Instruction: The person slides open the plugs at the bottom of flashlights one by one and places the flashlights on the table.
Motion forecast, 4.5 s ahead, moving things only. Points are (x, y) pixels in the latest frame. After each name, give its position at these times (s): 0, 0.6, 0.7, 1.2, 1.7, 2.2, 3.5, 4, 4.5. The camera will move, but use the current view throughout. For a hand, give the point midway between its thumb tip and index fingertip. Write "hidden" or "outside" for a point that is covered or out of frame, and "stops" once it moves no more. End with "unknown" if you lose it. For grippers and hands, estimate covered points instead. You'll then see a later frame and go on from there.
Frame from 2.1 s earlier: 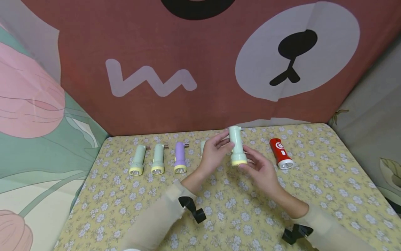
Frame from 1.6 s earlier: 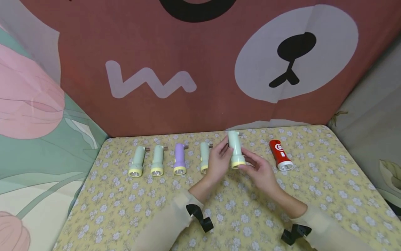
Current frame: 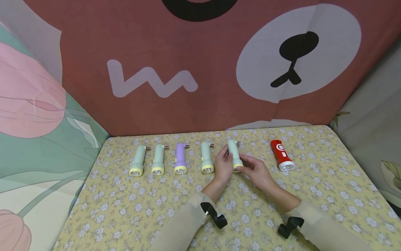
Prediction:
right hand: (239, 161) (239, 160) (239, 160) (239, 159) (240, 160) (240, 160) (246, 160) (257, 161) (273, 156)

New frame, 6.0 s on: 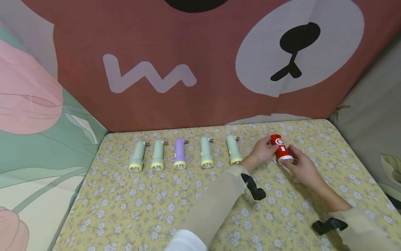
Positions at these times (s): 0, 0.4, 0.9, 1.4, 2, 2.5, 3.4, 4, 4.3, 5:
red flashlight with white rim: (281, 149) (281, 149) (280, 149) (281, 147) (280, 144) (277, 143) (263, 144) (248, 147) (243, 147) (238, 148)
left hand: (278, 141) (278, 144) (279, 144) (279, 141) (278, 138) (276, 137) (261, 138) (246, 142) (241, 142) (233, 135)
right hand: (286, 151) (284, 153) (284, 154) (285, 152) (284, 150) (281, 150) (267, 152) (252, 154) (246, 154) (242, 156)

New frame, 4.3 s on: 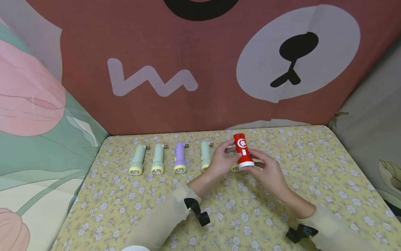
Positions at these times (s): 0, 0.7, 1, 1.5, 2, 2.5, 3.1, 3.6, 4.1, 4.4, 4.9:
red flashlight with white rim: (243, 151) (238, 152) (237, 152) (235, 152) (236, 151) (236, 155) (235, 159) (235, 161) (235, 162) (235, 163) (234, 167)
left hand: (241, 146) (233, 139) (233, 140) (232, 140) (233, 138) (236, 142) (236, 148) (235, 150) (235, 148) (235, 150) (235, 155)
right hand: (246, 158) (242, 160) (241, 160) (239, 160) (242, 156) (238, 160) (236, 165) (235, 166) (236, 166) (235, 167) (235, 170)

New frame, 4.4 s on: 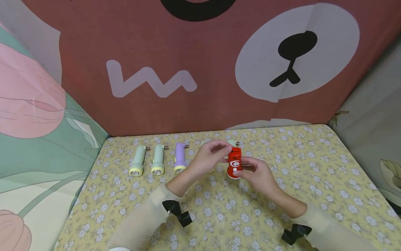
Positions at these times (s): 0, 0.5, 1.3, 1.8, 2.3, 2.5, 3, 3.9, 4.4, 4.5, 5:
left hand: (234, 149) (234, 155) (233, 159) (233, 160) (233, 160) (233, 159) (235, 158) (236, 154) stops

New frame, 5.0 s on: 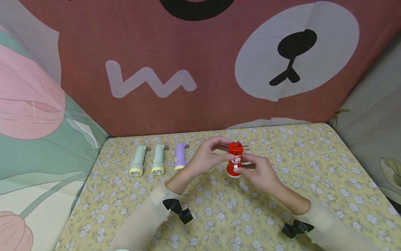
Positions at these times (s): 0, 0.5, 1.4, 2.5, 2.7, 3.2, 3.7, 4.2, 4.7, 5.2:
red flashlight with white rim: (235, 160) (235, 159) (234, 153) (235, 148) (236, 148) (243, 142) (254, 138) (262, 141) (265, 147) (266, 150)
left hand: (237, 151) (236, 149) (232, 138) (231, 135) (232, 136) (238, 130) (250, 126) (259, 131) (261, 137) (261, 140)
right hand: (235, 164) (235, 163) (238, 157) (240, 158) (241, 157) (248, 151) (259, 147) (268, 148) (271, 153) (273, 156)

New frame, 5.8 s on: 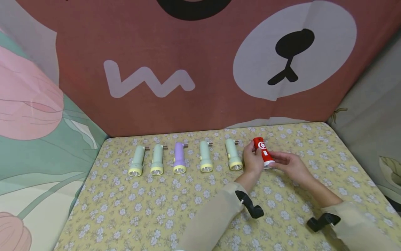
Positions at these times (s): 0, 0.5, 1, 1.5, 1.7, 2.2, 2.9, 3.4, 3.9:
left hand: (260, 144) (261, 144) (261, 145) (261, 144) (261, 144) (261, 144) (259, 144) (260, 143) (269, 134)
right hand: (271, 158) (270, 158) (270, 156) (270, 156) (270, 156) (270, 156) (270, 156) (270, 155) (281, 145)

